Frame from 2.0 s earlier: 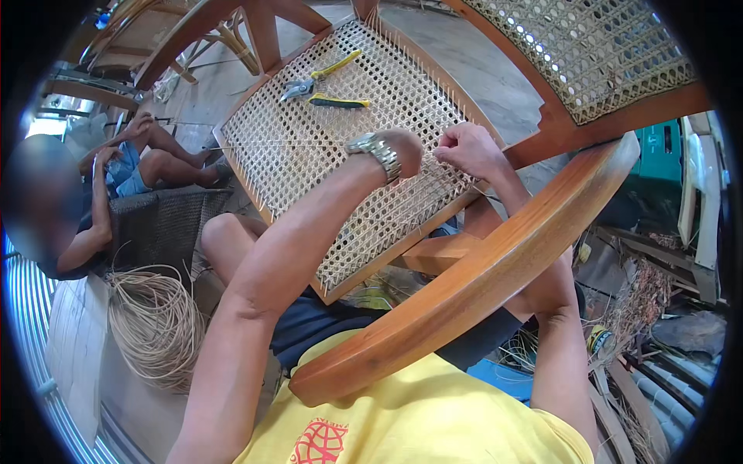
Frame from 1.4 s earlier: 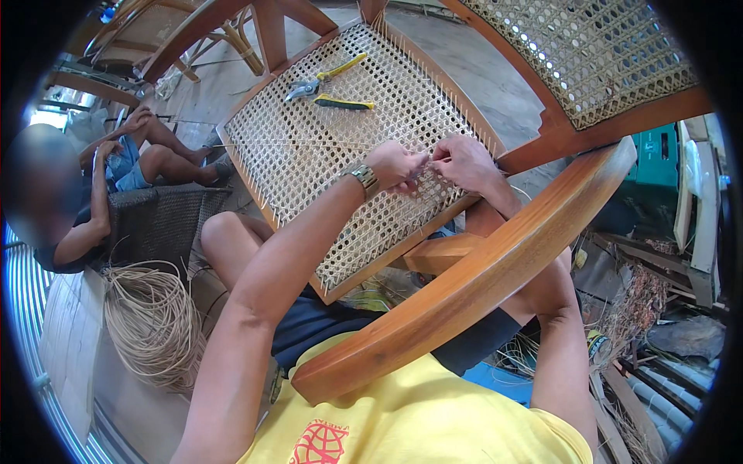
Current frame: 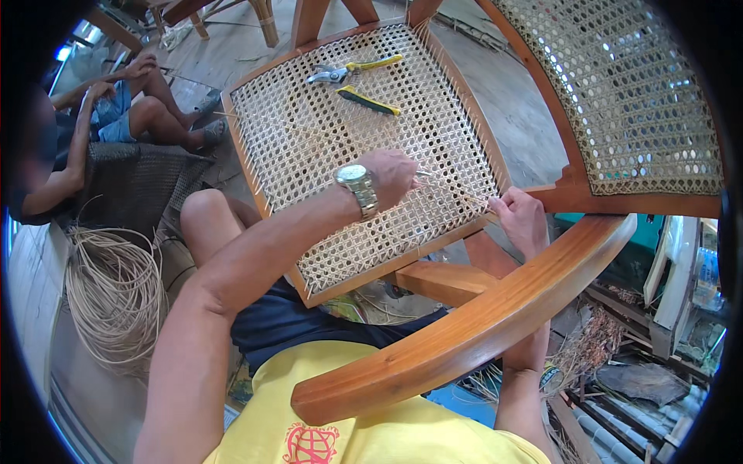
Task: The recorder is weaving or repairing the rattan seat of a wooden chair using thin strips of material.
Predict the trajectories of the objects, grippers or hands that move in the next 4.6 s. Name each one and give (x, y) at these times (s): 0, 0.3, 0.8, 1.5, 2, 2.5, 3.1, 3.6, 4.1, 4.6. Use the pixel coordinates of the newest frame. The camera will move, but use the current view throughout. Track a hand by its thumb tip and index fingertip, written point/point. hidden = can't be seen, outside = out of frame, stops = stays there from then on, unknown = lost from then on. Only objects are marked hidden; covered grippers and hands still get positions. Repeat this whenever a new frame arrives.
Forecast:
thin rattan strands: (447, 188) (371, 155) (356, 152) (391, 162) (367, 158) (344, 136) (350, 132) (346, 142) (352, 144) (349, 134)
left hand: (413, 180)/(400, 182) (311, 149)/(289, 143) (414, 188)/(394, 175) (376, 162)/(365, 165) (253, 129)/(242, 129) (225, 113)/(220, 114) (238, 89)/(248, 111) (227, 103)/(228, 121) (232, 93)/(219, 107) (213, 94)/(202, 110)
right hand: (490, 196)/(501, 207) (436, 188)/(458, 195) (460, 195)/(465, 192) (466, 193)/(466, 195) (512, 209)/(508, 203) (375, 356)/(375, 333) (522, 342)/(525, 290) (522, 309)/(531, 283) outside/(405, 455) outside

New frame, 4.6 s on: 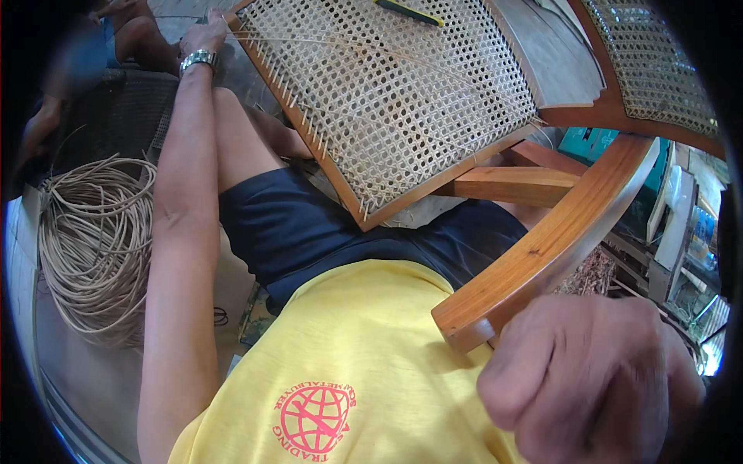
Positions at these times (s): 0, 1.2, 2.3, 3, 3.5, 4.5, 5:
thin rattan strands: (371, 50) (383, 58) (351, 55) (352, 57) (436, 72) (423, 68) (434, 62)
small metal knife: hidden hidden (406, 70) (220, 41) (271, 41) (405, 70) (470, 63)
left hand: (217, 8)/(199, 30) (220, 9)/(204, 33) (402, 73)/(390, 68) (237, 48)/(223, 53) (400, 46)/(388, 41) (433, 79)/(437, 85) (503, 79)/(496, 82)

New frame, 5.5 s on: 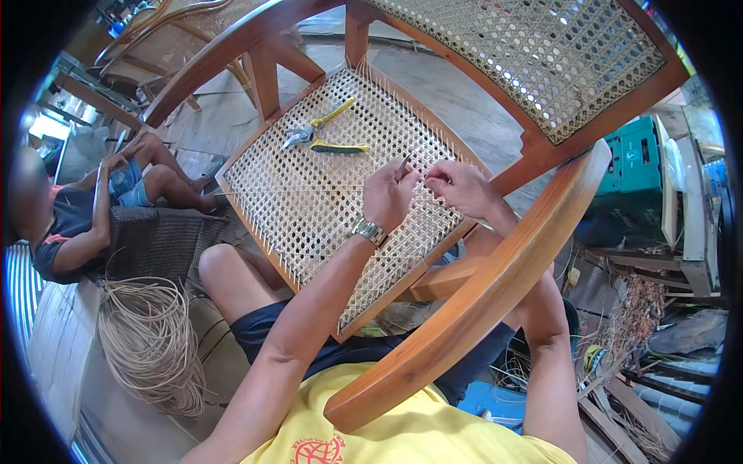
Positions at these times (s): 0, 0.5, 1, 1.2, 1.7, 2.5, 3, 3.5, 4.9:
thin rattan strands: (354, 177) (338, 192) (327, 190) (330, 192) (340, 189) (333, 190) stops
small metal knife: (402, 168) (386, 188) hidden hidden hidden hidden hidden hidden hidden
left hand: (419, 175)/(413, 175) (390, 193)/(386, 202) (391, 200)/(383, 202) (399, 199)/(390, 199) (399, 193)/(388, 210) (381, 204)/(372, 209) (388, 202)/(381, 207) (386, 208)/(384, 210) (390, 203)/(384, 205)
right hand: (435, 182)/(432, 177) (433, 182)/(431, 178) (439, 184)/(440, 183) (442, 180)/(445, 181) (422, 193)/(427, 189) (410, 190)/(419, 192) (408, 196)/(418, 192) (403, 195)/(408, 190) (412, 199)/(414, 196)

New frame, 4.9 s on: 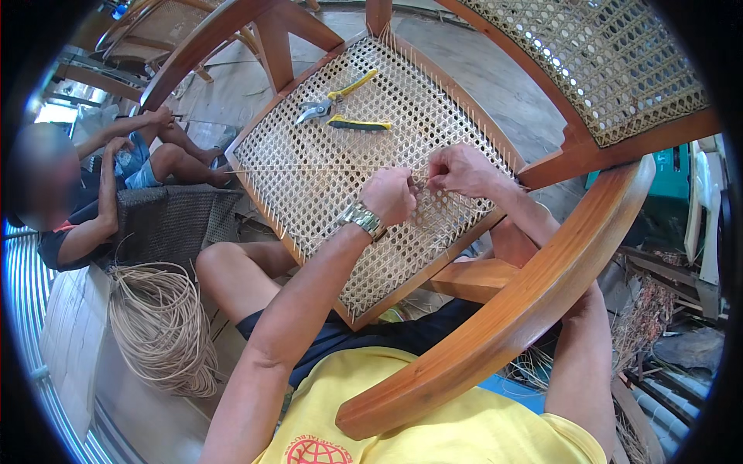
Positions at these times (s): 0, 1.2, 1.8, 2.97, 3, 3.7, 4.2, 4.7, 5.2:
thin rattan strands: (354, 169) (419, 180) (368, 176) (417, 179) (420, 179) (425, 171) (425, 176) (418, 176) (396, 176)
small metal knife: hidden (407, 171) hidden hidden hidden hidden hidden (408, 164) (363, 165)
left hand: (415, 185)/(408, 187) (406, 187)/(386, 182) (324, 177)/(306, 180) (412, 185)/(391, 184) (412, 185)/(391, 184) (415, 184)/(392, 181) (416, 185)/(392, 184) (404, 175)/(385, 181) (367, 176)/(346, 177)
right hand: (439, 183)/(441, 179) (448, 188)/(462, 180) (431, 196)/(455, 187) (437, 173)/(437, 172) (438, 174)/(438, 172) (449, 169)/(452, 170) (461, 163)/(457, 156) (451, 189)/(458, 172) (448, 185)/(451, 180)

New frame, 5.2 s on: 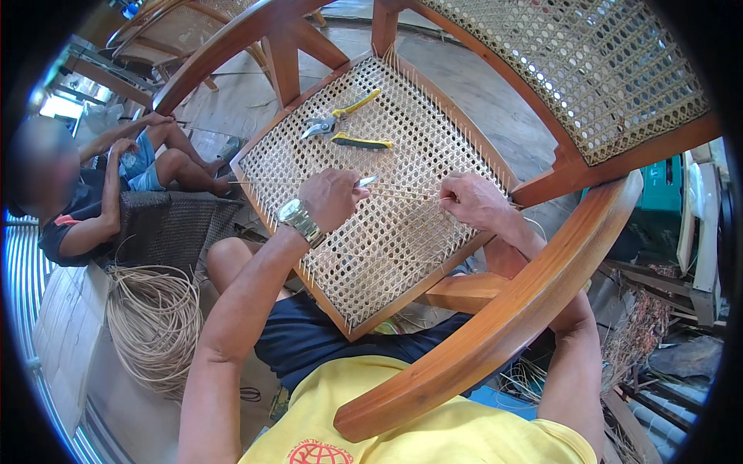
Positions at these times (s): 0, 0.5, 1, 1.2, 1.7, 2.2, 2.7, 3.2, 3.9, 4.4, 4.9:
thin rattan strands: (395, 194) (413, 193) (370, 190) (381, 192) (370, 189) (373, 189) (382, 190) (378, 188) (348, 189) (378, 194) (382, 193)
small metal knife: (365, 182) (397, 179) (442, 202) (319, 130) (316, 246) (377, 230) (439, 214) (421, 297) (400, 239) (385, 199) (387, 189)
left hand: (367, 193)/(348, 193) (396, 184)/(392, 174) (421, 187)/(429, 180) (309, 132)/(309, 136) (332, 236)/(324, 241) (401, 229)/(390, 227) (436, 220)/(436, 212) (416, 293)/(425, 280) (357, 203)/(349, 197) (392, 209)/(375, 205) (395, 196)/(383, 202)
right hand: (444, 203)/(448, 199) (459, 200)/(466, 193) (459, 199)/(464, 190) (457, 199)/(457, 188) (442, 204)/(443, 201) (432, 177)/(433, 183) (472, 186)/(478, 181) (509, 216)/(507, 207) (552, 265)/(535, 239) (571, 256)/(547, 236) (570, 256)/(546, 232)

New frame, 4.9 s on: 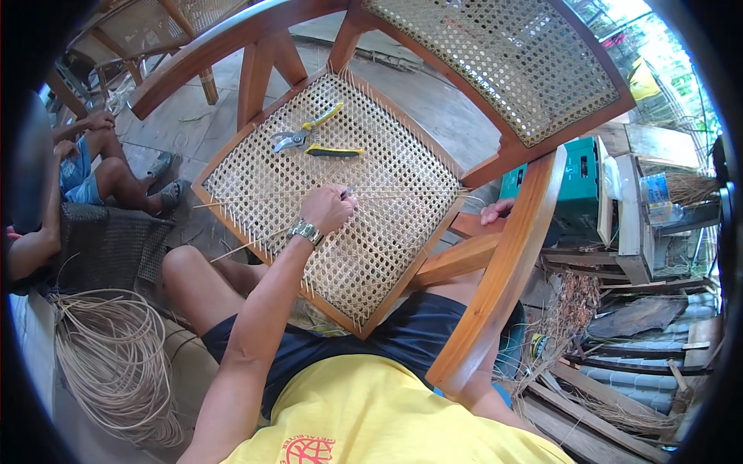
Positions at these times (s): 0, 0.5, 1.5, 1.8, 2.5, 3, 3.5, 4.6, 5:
thin rattan strands: (348, 195) (324, 194) (316, 191) (317, 188) (329, 193) (321, 188) (325, 193) (313, 193) (381, 196)
small metal knife: (346, 194) (274, 188) hidden hidden (376, 215) (376, 212) (374, 220) (356, 211) (357, 211)
left hand: (355, 199)/(342, 206) (280, 197)/(271, 197) (371, 201)/(366, 197) (411, 231)/(413, 226) (372, 208)/(372, 218) (378, 202)/(370, 206) (382, 207)/(370, 214) (364, 204)/(356, 213) (369, 201)/(360, 211)
right hand: (518, 229)/(496, 213) (450, 278)/(444, 269) (497, 119)/(492, 117) (411, 150)/(403, 145) (420, 190)/(414, 190) (424, 185)/(416, 185) (411, 185)/(403, 186) (384, 182)/(388, 183) (398, 182)/(399, 183)

